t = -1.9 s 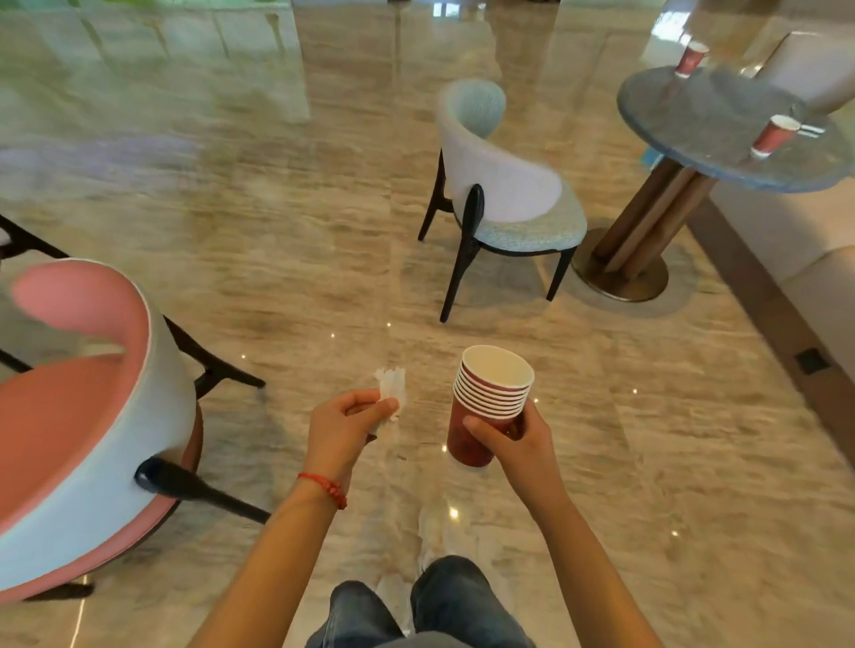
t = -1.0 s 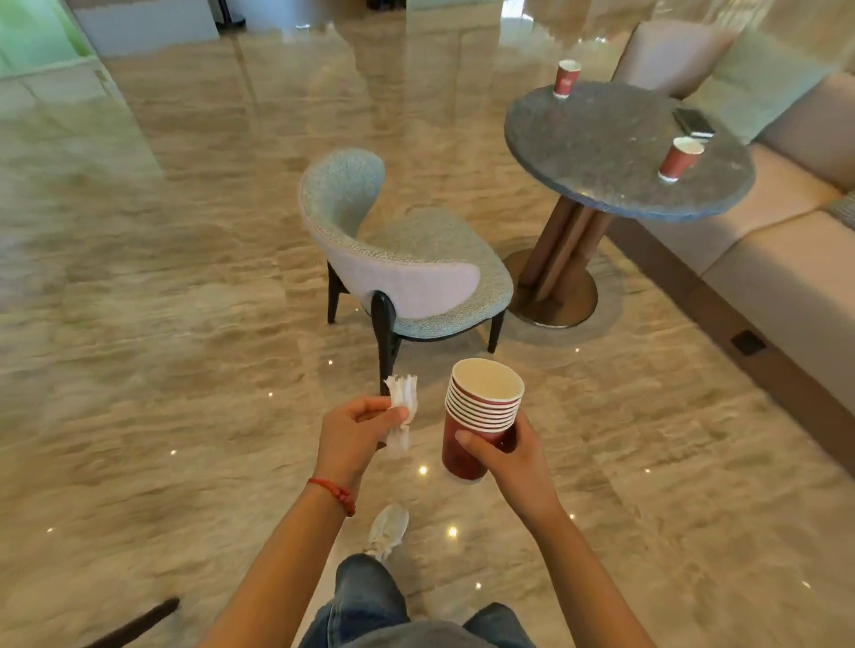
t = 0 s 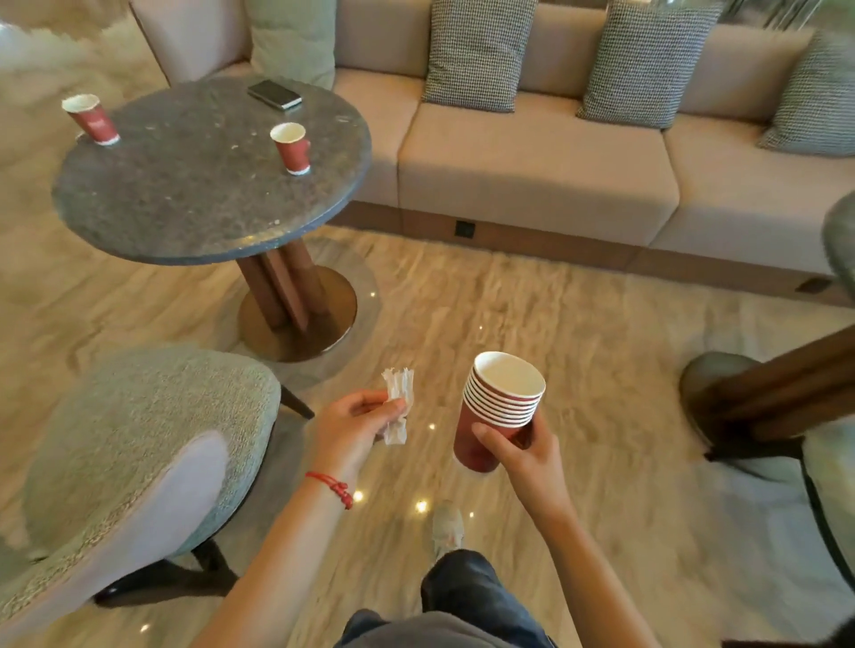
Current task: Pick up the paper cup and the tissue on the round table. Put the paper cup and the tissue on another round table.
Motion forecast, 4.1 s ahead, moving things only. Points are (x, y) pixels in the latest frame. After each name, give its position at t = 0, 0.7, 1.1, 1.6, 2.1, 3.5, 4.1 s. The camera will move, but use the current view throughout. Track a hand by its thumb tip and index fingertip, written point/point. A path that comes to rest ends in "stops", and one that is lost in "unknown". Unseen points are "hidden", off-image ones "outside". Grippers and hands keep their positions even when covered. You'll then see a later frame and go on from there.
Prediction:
crumpled white tissue: (397, 402) (437, 221) (409, 147) (356, 113) (311, 128) (273, 165) (269, 166)
stack of red paper cups: (497, 409) (504, 222) (469, 136) (407, 81) (325, 84) (287, 146) (275, 126)
left hand: (405, 403)/(396, 396) (442, 220)/(436, 220) (413, 145)/(409, 144) (358, 116)/(354, 108) (311, 126)/(306, 126) (275, 166)/(271, 164) (272, 165)/(267, 165)
right hand: (473, 431)/(492, 400) (487, 235)/(499, 220) (456, 140)/(469, 137) (400, 95)/(402, 79) (328, 97)/(316, 80) (295, 166)/(278, 137) (285, 141)/(269, 122)

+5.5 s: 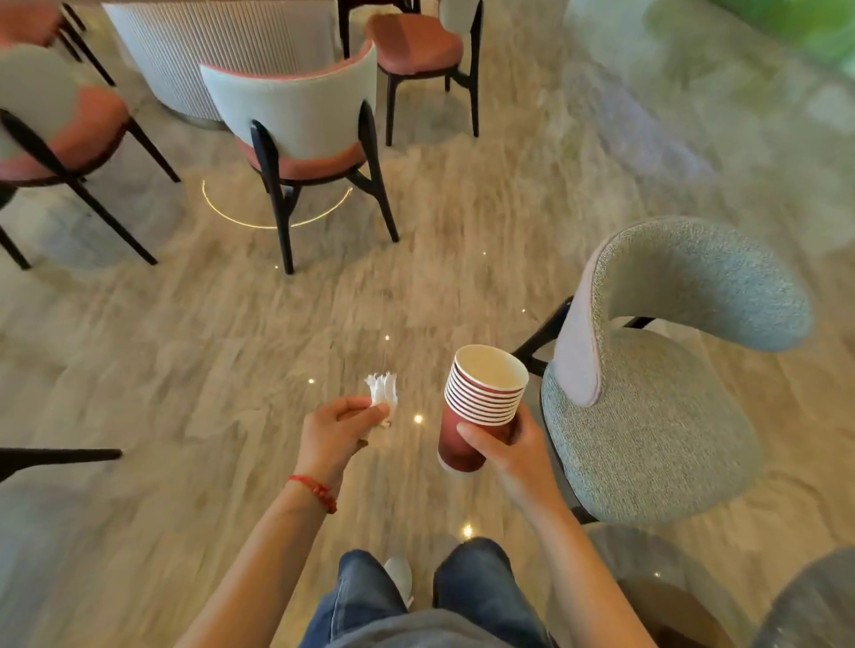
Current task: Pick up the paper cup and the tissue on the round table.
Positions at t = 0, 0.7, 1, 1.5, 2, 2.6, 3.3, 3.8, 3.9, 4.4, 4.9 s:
crumpled white tissue: (382, 394) (429, 188) (447, 135) (501, 79) (624, 59) (735, 43) outside outside outside outside outside
stack of red paper cups: (482, 401) (496, 182) (502, 133) (546, 84) (660, 78) (774, 65) outside outside outside outside outside
red paper cup: (464, 450) (485, 210) (488, 153) (526, 93) (637, 83) (745, 66) outside outside outside outside outside
left hand: (385, 406)/(380, 405) (433, 195)/(429, 195) (449, 142)/(445, 142) (501, 84)/(498, 83) (621, 65)/(620, 58) (731, 47)/(730, 43) outside outside outside outside outside
right hand: (459, 432)/(478, 390) (481, 196)/(492, 184) (486, 142)/(500, 136) (527, 85)/(547, 87) (641, 74)/(664, 82) (751, 63)/(778, 68) outside outside outside outside outside

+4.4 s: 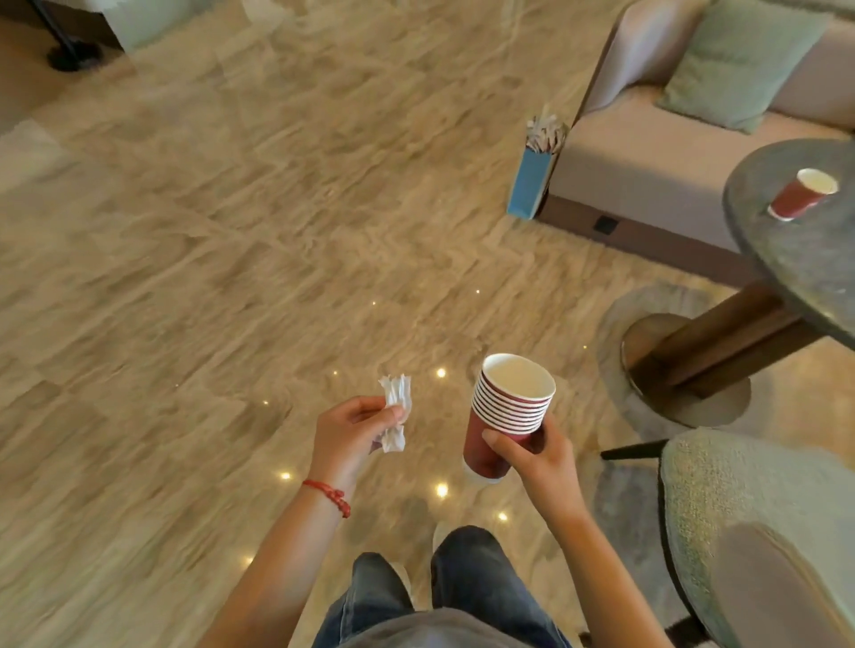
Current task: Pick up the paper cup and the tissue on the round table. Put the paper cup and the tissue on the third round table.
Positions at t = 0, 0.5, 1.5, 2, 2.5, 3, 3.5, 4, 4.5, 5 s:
crumpled white tissue: (395, 409) (497, 251) (608, 102) (694, 125) (772, 136) (791, 138) (784, 142) (784, 144) (810, 180) (789, 220)
stack of red paper cups: (509, 409) (579, 243) (663, 121) (749, 141) outside outside (817, 194) (822, 197) (828, 216) (745, 237)
red paper cup: (488, 460) (558, 275) (632, 133) (711, 147) (815, 154) (826, 170) hidden hidden hidden hidden
red paper cup: (802, 194) (802, 194) (802, 194) (802, 194) (802, 194) (802, 194) (796, 193) (790, 193) (790, 202) (726, 220)
left hand: (403, 410)/(396, 404) (502, 252)/(497, 248) (609, 105)/(607, 98) (696, 125)/(693, 125) (773, 138)/(772, 134) (793, 140)/(793, 136) (787, 141)/(784, 142) (786, 146)/(785, 144) (811, 180)/(812, 182) (785, 218)/(789, 222)
right hand: (483, 437)/(503, 402) (557, 258)/(575, 238) (636, 129)/(663, 118) (718, 143)/(752, 140) (830, 140)/outside (831, 162)/outside (784, 187)/(829, 200) (788, 187)/(830, 201) (796, 204)/(829, 216) (736, 225)/(747, 238)

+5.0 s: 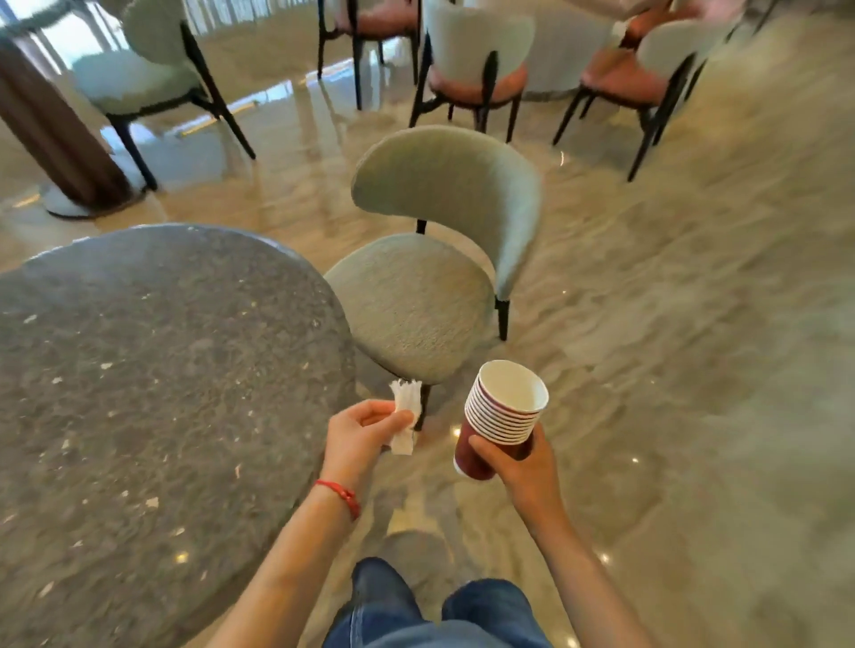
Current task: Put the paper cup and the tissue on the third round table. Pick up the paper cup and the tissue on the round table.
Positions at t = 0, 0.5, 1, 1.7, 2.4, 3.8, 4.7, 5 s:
crumpled white tissue: (405, 413) (660, 431) (742, 365) (790, 219) (823, 131) (786, 32) (754, 3) (729, 4)
stack of red paper cups: (502, 410) (761, 477) (820, 411) outside outside (828, 33) outside outside
red paper cup: (476, 460) (726, 519) (786, 436) (832, 267) outside (817, 42) (779, 6) (753, 4)
left hand: (413, 416)/(407, 410) (663, 446)/(656, 440) (745, 368)/(737, 366) (794, 222)/(786, 222) (826, 134)/(820, 135) (788, 33)/(786, 33) (755, 4)/(754, 2) (732, 3)/(727, 3)
right hand: (469, 444)/(496, 409) (718, 497)/(744, 474) (783, 419)/(804, 410) (833, 254)/(849, 255) outside (820, 32)/(817, 41) (778, 0)/(773, 3) (747, 5)/outside

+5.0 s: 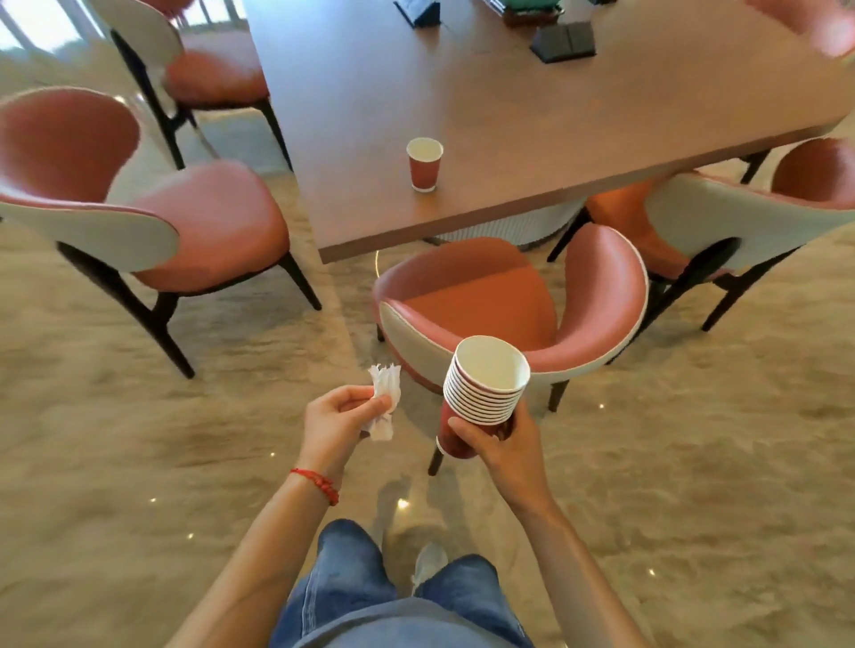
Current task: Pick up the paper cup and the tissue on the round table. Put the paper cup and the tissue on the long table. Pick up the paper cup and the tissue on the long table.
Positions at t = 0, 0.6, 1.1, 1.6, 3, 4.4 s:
crumpled white tissue: (383, 398) (319, 266) (331, 197) (366, 158) (357, 158) (222, 239)
stack of red paper cups: (482, 387) (409, 260) (411, 192) (445, 127) (429, 161) (293, 189)
red paper cup: (458, 441) (384, 299) (386, 223) (422, 157) hidden hidden
red paper cup: (425, 163) (425, 163) (425, 163) (425, 163) hidden (284, 222)
left hand: (392, 400)/(385, 393) (325, 267)/(321, 265) (338, 197)/(333, 196) (371, 159)/(367, 156) (361, 161)/(358, 155) (228, 235)/(221, 237)
right hand: (449, 427)/(475, 386) (379, 291)/(404, 261) (384, 217)/(404, 195) (419, 147)/(441, 134) (400, 172)/(430, 167) (283, 226)/(288, 191)

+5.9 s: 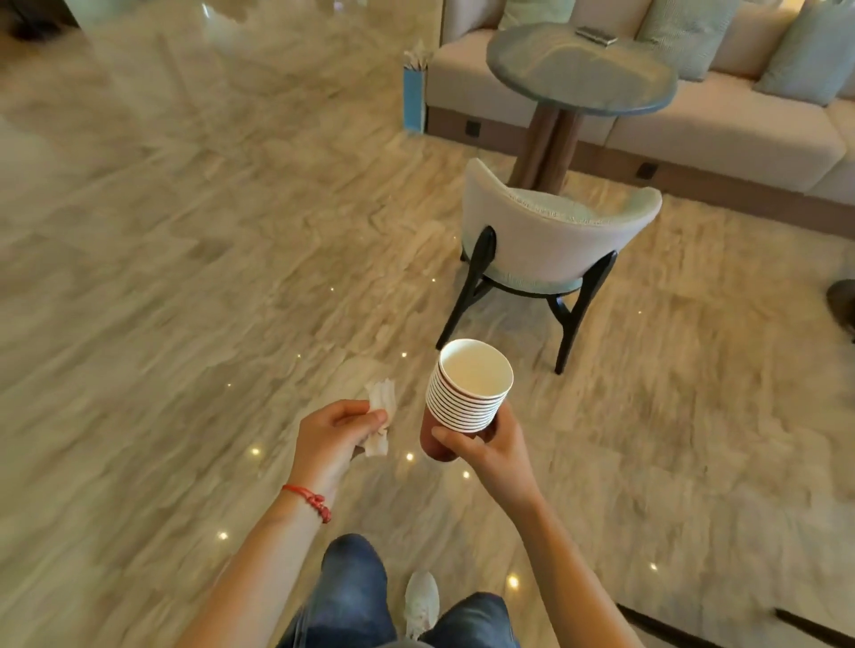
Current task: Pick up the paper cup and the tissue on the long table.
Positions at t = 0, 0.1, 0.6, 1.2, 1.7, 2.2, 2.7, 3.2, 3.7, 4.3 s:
crumpled white tissue: (379, 414) (372, 390) (300, 235) (310, 133) (295, 75) (275, 23) outside outside outside outside
stack of red paper cups: (468, 390) (451, 367) (370, 220) (362, 119) (338, 69) (313, 16) outside outside outside outside
red paper cup: (440, 442) (427, 417) (351, 252) (350, 142) (329, 87) (303, 30) outside outside outside outside
left hand: (384, 413)/(379, 408) (378, 389)/(371, 385) (307, 235)/(302, 231) (314, 136)/(311, 130) (299, 76)/(296, 74) (278, 24)/(275, 22) outside outside outside outside
right hand: (434, 432)/(458, 387) (421, 404)/(441, 367) (345, 242)/(365, 224) (347, 137)/(358, 123) (327, 82)/(335, 74) (302, 29)/(309, 20) outside outside outside outside

